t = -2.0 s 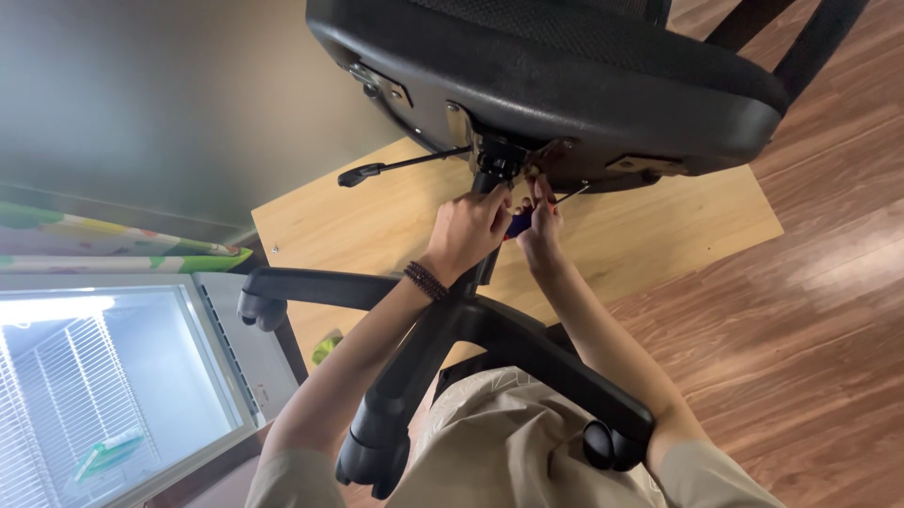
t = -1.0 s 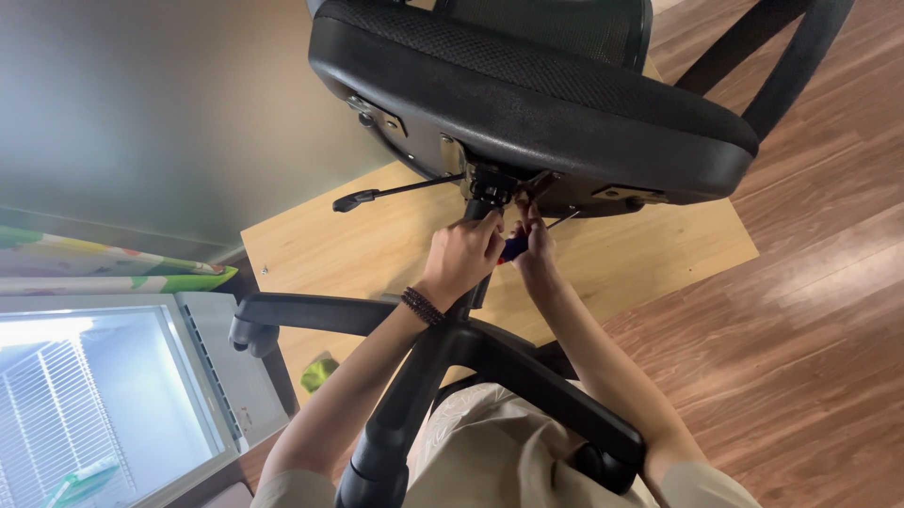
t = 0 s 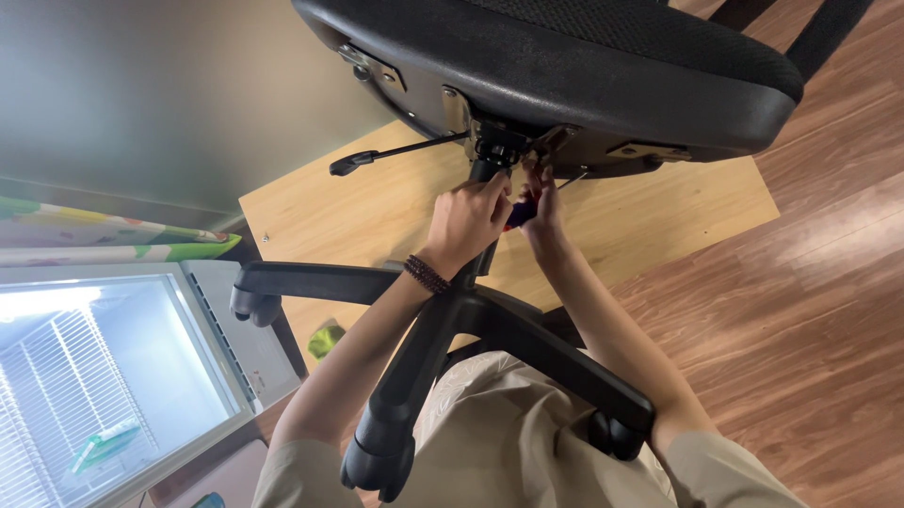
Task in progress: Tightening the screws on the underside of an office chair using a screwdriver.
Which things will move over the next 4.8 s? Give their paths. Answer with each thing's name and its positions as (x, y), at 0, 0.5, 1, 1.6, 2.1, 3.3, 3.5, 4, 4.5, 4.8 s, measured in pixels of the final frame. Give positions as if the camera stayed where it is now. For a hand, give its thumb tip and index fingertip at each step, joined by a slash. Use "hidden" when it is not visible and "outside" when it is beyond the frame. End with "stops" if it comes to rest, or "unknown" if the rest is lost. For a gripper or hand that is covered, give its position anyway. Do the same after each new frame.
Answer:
red and blue screwdriver: (527, 210) (526, 205) (530, 213) (534, 229) (534, 228) (540, 230) (539, 230) (537, 252) (539, 250) (545, 246)
left hand: (502, 195)/(502, 191) (502, 194)/(501, 189) (503, 194)/(503, 190) (506, 198)/(506, 193) (509, 202)/(512, 202) (511, 199)/(514, 198) (511, 196)/(514, 196) (542, 251)/(543, 249) (533, 249)/(517, 253) (533, 259)/(525, 257)
right hand: (547, 166)/(530, 160) (541, 164)/(529, 164) (545, 168)/(532, 176) (518, 220)/(536, 214) (519, 216)/(533, 213) (532, 204)/(542, 204) (537, 202)/(541, 198) (542, 201)/(532, 195) (539, 205)/(533, 203) (541, 200)/(539, 202)

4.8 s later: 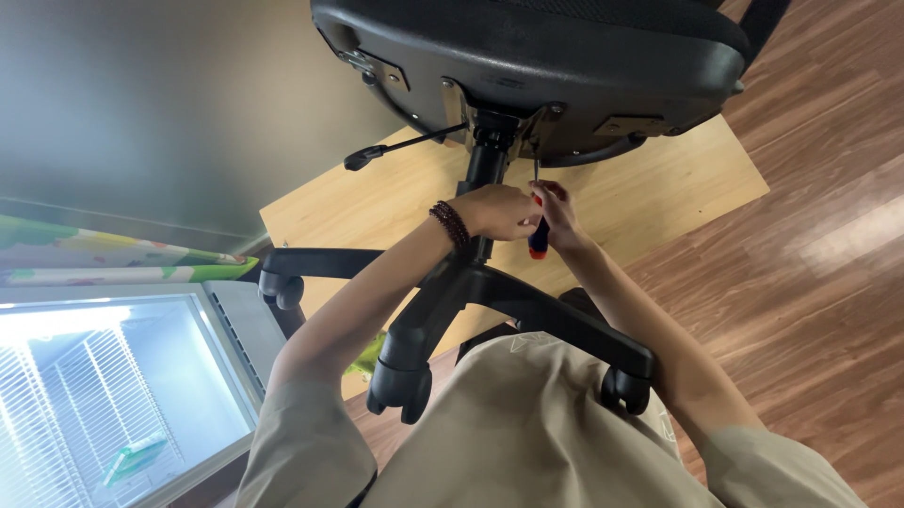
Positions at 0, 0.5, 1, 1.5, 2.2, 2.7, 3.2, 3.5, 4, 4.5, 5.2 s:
red and blue screwdriver: (540, 222) (539, 220) (533, 218) (533, 217) (534, 218) (529, 212) (528, 201) stops
left hand: (528, 229)/(520, 229) (528, 233)/(519, 232) (526, 234)/(521, 233) (524, 233)/(521, 232) (524, 233)/(520, 230) (528, 236)/(535, 220) (519, 247)/(532, 227) (506, 249)/(532, 227) (506, 255)/(524, 229) stops
right hand: (534, 182)/(533, 185) (530, 184)/(529, 186) (528, 183)/(524, 183) (526, 180)/(524, 183) (525, 185)/(527, 184) (526, 187)/(519, 183) (524, 172)/(517, 169) (523, 168)/(517, 174) (524, 196)/(517, 190) stops

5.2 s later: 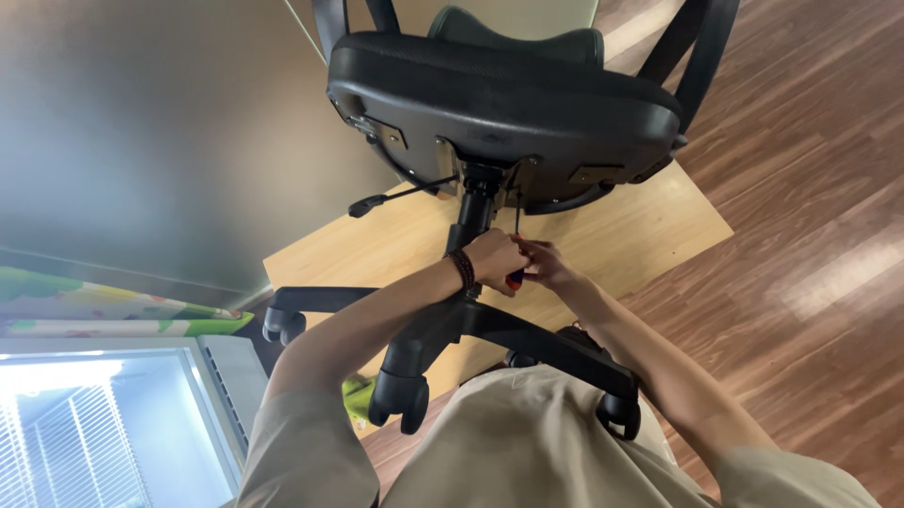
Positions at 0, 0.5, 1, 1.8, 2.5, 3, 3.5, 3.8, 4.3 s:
left hand: (509, 296)/(509, 270) (511, 293)/(508, 268) (507, 296)/(511, 267) (505, 288)/(502, 268) (506, 288)/(508, 267) (507, 289)/(516, 265) (513, 283)/(524, 255) stops
right hand: (517, 240)/(511, 242) (519, 233)/(510, 241) (521, 240)/(511, 238) (521, 237)/(512, 233) (520, 233)/(515, 242) (526, 234)/(513, 238) (527, 229)/(514, 238) stops

